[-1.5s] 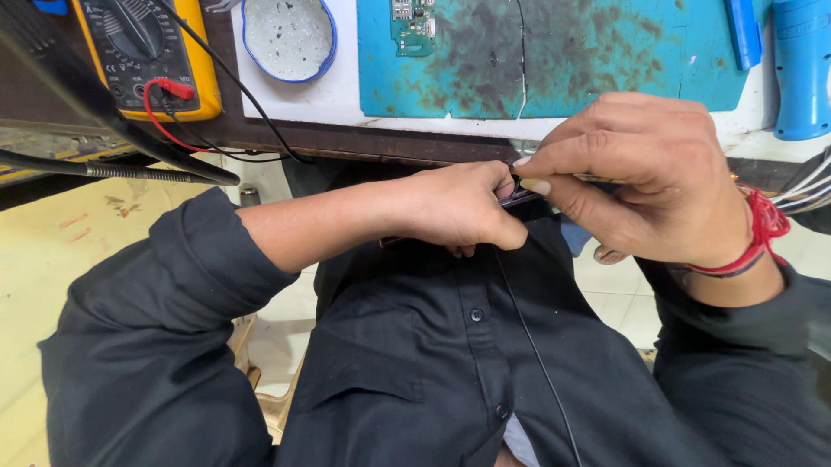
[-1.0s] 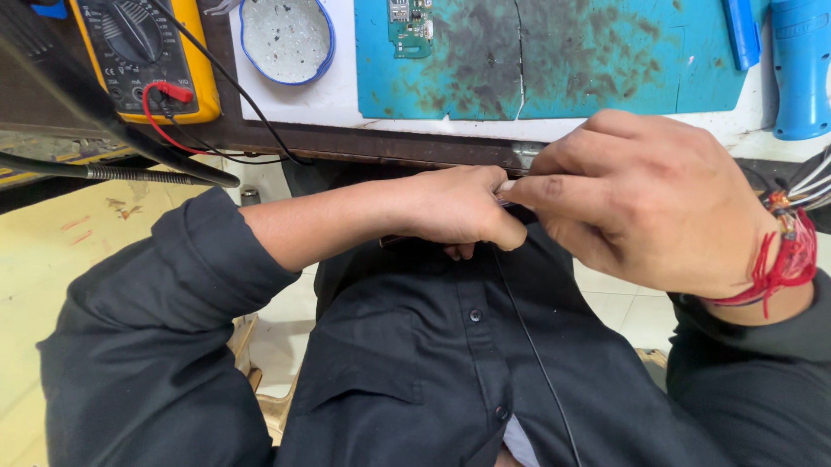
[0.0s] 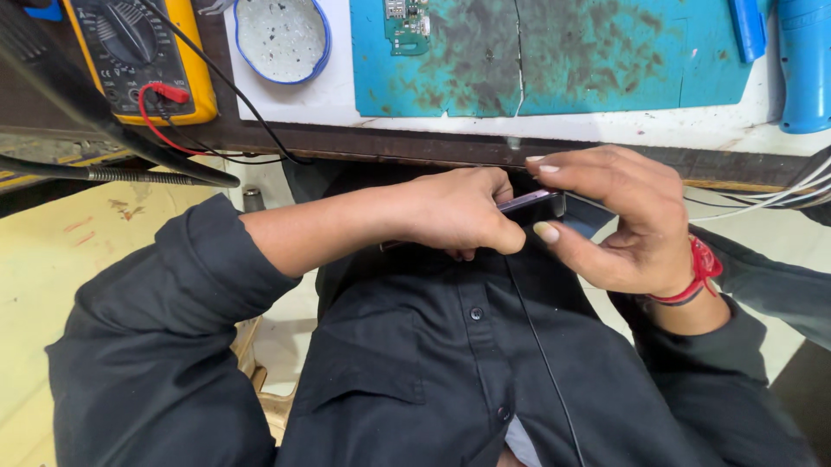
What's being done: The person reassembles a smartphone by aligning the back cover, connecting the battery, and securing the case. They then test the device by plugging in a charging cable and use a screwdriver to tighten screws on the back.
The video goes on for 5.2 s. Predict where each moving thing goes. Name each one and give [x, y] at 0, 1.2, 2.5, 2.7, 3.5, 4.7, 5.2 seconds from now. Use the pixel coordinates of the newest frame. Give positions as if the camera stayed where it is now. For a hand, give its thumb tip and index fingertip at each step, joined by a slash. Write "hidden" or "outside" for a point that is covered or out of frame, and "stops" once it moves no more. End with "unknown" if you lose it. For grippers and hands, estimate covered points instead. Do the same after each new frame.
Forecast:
black smartphone: [513, 208] [383, 116] [358, 96] [358, 88] [374, 92] [523, 144] [760, 49]
white charging cable: [760, 205] [760, 205] [548, 199] [550, 202] [497, 194] [561, 238] [687, 226]
green circuit board: [408, 25] [408, 25] [408, 25] [408, 25] [408, 25] [408, 25] outside
left hand: [513, 244]/[498, 221] [348, 119]/[432, 76] [244, 84]/[367, 56] [234, 63]/[365, 50] [230, 75]/[386, 52] [476, 142]/[531, 62] [455, 57]/outside
right hand: [540, 222]/[545, 170] [561, 165]/[562, 147] [547, 201]/[543, 189] [568, 207]/[557, 189] [500, 191]/[484, 195] [566, 192]/[558, 165] [767, 106]/[774, 92]

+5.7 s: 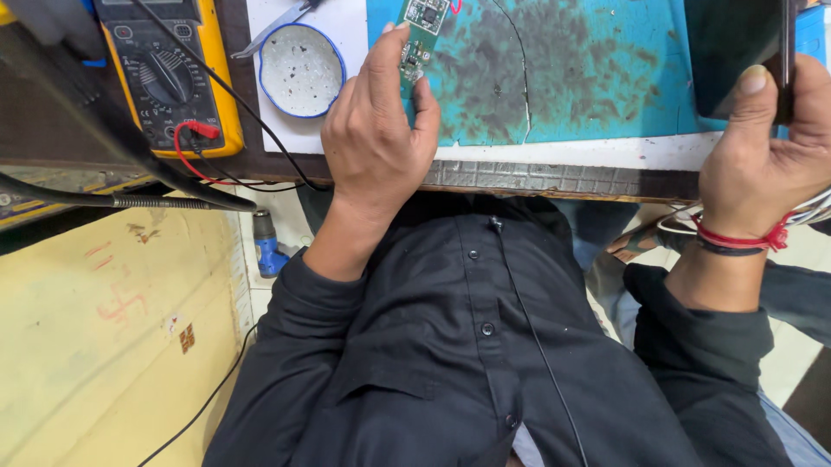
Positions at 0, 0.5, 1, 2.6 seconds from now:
black smartphone: [738, 54] [566, 86] [535, 104] [691, 71]
white charging cable: [678, 221] [761, 225] [700, 118] [665, 208]
left hand: [417, 81]/[395, 27] [398, 66]/[383, 18] [407, 67]/[387, 24] unknown
right hand: [747, 90]/[752, 75] [611, 133]/[605, 106] [477, 19]/[491, 6] [795, 73]/[655, 36]

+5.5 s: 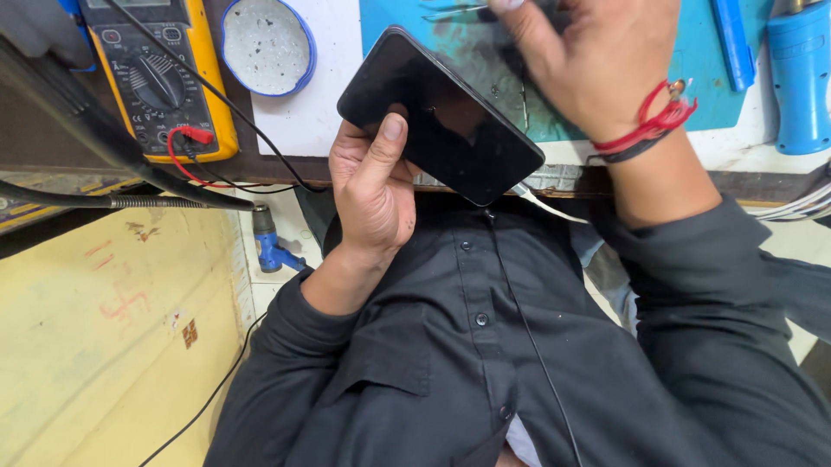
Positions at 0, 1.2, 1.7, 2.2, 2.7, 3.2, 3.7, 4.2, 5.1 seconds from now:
black smartphone: [441, 117] [443, 118] [449, 120] [458, 125] [476, 133] [463, 121] [509, 107] [520, 82] [514, 82]
white charging cable: [552, 210] [556, 217] [561, 219] [660, 216] [679, 232] [552, 214] [770, 222] [677, 103] [677, 103]
red precision screwdriver: hidden [610, 143] [667, 194] [560, 176] [537, 145] [558, 140] [602, 147] [632, 110] [603, 24]
metal tweezers: [467, 9] [593, 27] hidden hidden hidden hidden hidden [658, 2] [658, 2]
left hand: [394, 121]/[388, 91] [391, 124]/[388, 94] [397, 124]/[396, 97] [424, 132]/[414, 109] [444, 140]/[439, 118] [432, 127]/[430, 109] [436, 121]/[428, 86] [468, 141]/[461, 82] [461, 146]/[464, 81]
right hand: [520, 17]/[526, 3] [625, 111]/[605, 71] [630, 100]/[623, 73] [511, 148]/[529, 148] [491, 145]/[521, 129] [533, 155]/[531, 153] [581, 135]/[584, 118] [613, 109]/[621, 92] [612, 35]/outside

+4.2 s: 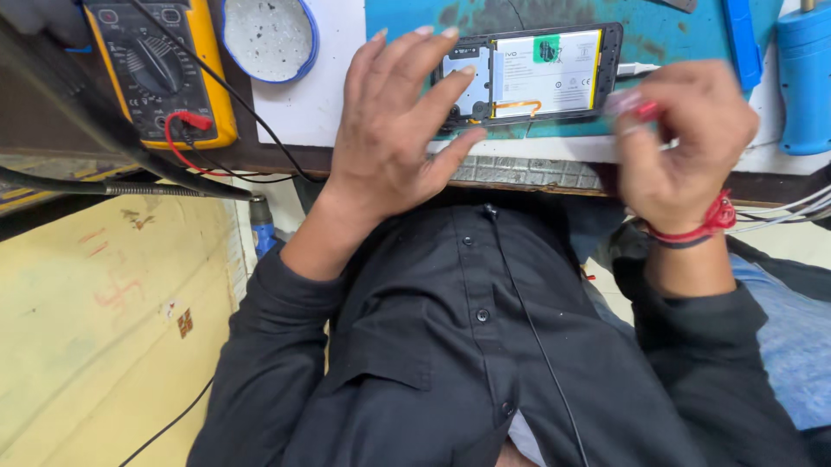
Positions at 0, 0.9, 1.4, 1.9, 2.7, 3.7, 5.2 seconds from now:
red precision screwdriver: [636, 108] [611, 19] hidden hidden [557, 66] [578, 73] hidden
left hand: [470, 135]/[465, 75] [463, 140]/[467, 74] [490, 133]/[475, 37] [469, 78]/[443, 26] [454, 81]/[454, 66] [496, 129]/[473, 8] [524, 190]/[527, 140]
right hand: [618, 106]/[626, 89] [619, 31]/outside unknown

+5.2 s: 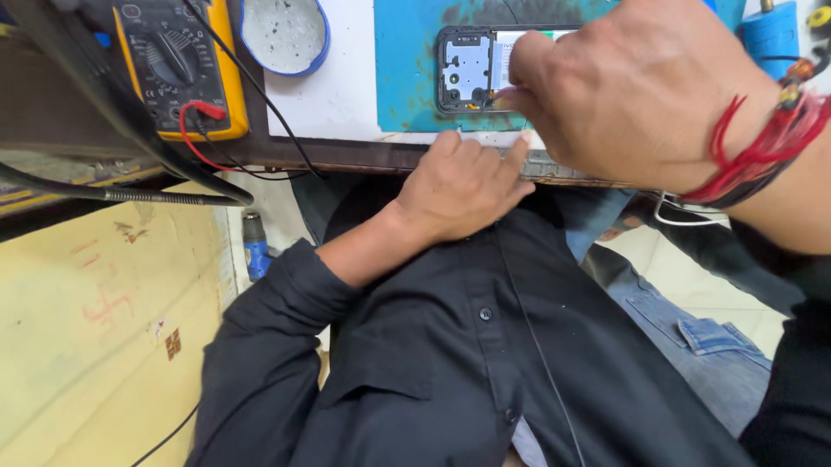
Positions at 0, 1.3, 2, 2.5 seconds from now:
left hand: [523, 186]/[526, 136] [486, 120]/[464, 12] [500, 117]/outside [489, 61]/outside
right hand: [517, 108]/[551, 86] [504, 112]/[548, 105] outside outside

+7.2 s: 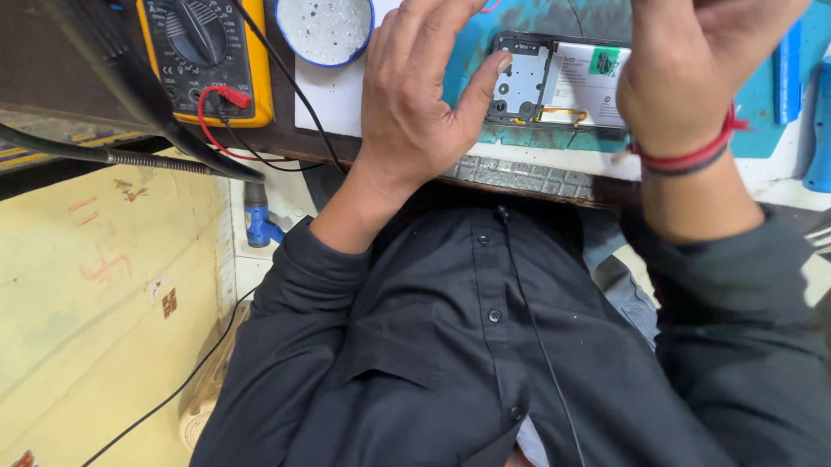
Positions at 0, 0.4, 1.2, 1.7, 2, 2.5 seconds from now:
red precision screwdriver: hidden [597, 25] [522, 44] [571, 45] [571, 47] [550, 67]
left hand: [507, 59]/outside [475, 67]/[470, 11] [455, 81]/[443, 28] [464, 69]/[458, 48] [467, 78]/[457, 37] [457, 87]/[455, 67]

